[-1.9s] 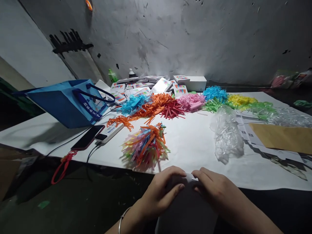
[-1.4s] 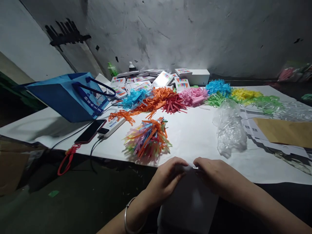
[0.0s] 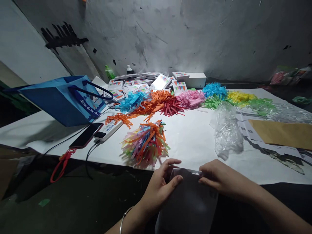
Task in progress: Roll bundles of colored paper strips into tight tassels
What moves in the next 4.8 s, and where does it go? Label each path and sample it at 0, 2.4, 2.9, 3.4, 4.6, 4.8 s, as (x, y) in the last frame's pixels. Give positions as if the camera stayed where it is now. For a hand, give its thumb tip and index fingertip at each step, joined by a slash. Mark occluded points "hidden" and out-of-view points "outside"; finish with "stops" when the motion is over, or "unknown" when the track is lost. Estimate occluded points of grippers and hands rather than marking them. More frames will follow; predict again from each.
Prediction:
white printed tassel packaging box: (187, 203) hidden (176, 179) hidden (148, 179) (148, 179)
brown paper sticker sheet: (284, 134) (285, 129) (246, 149) (201, 172) (198, 176) (198, 176)
right hand: (198, 181)/(207, 187) (274, 142)/(265, 141) unknown

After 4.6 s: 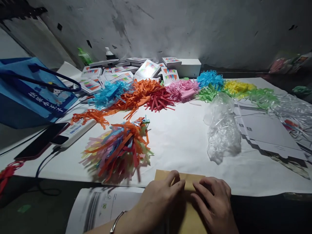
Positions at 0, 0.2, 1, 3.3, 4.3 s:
white printed tassel packaging box: (110, 211) (110, 211) (110, 211) (145, 231) (139, 233)
brown paper sticker sheet: (184, 201) (185, 202) (185, 203) (185, 146) (185, 146)
left hand: (172, 191)/(183, 184) (174, 190)/(183, 184) (174, 191)/(183, 186) (137, 197)/(134, 207) (132, 210)/(139, 213)
right hand: (199, 190)/(196, 186) (199, 188)/(194, 187) (201, 199)/(192, 193) unknown

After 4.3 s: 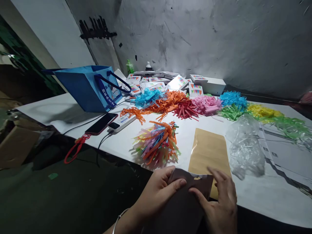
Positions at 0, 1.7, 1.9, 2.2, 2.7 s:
white printed tassel packaging box: (179, 205) hidden (124, 163) (120, 147) (124, 144)
multicolored paper tassel bundle: (156, 144) (156, 144) (156, 144) (156, 144) (162, 131)

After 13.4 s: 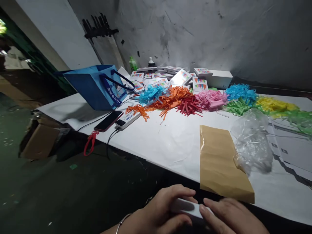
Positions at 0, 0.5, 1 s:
white printed tassel packaging box: (191, 215) (187, 221) (197, 211)
left hand: (189, 224)/(194, 191) outside/(189, 180) outside/(209, 230)

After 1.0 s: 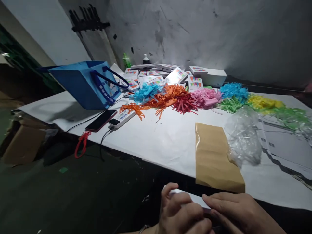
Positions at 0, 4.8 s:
white printed tassel packaging box: (193, 205) (192, 231)
left hand: (208, 227)/(204, 221) outside/(199, 213)

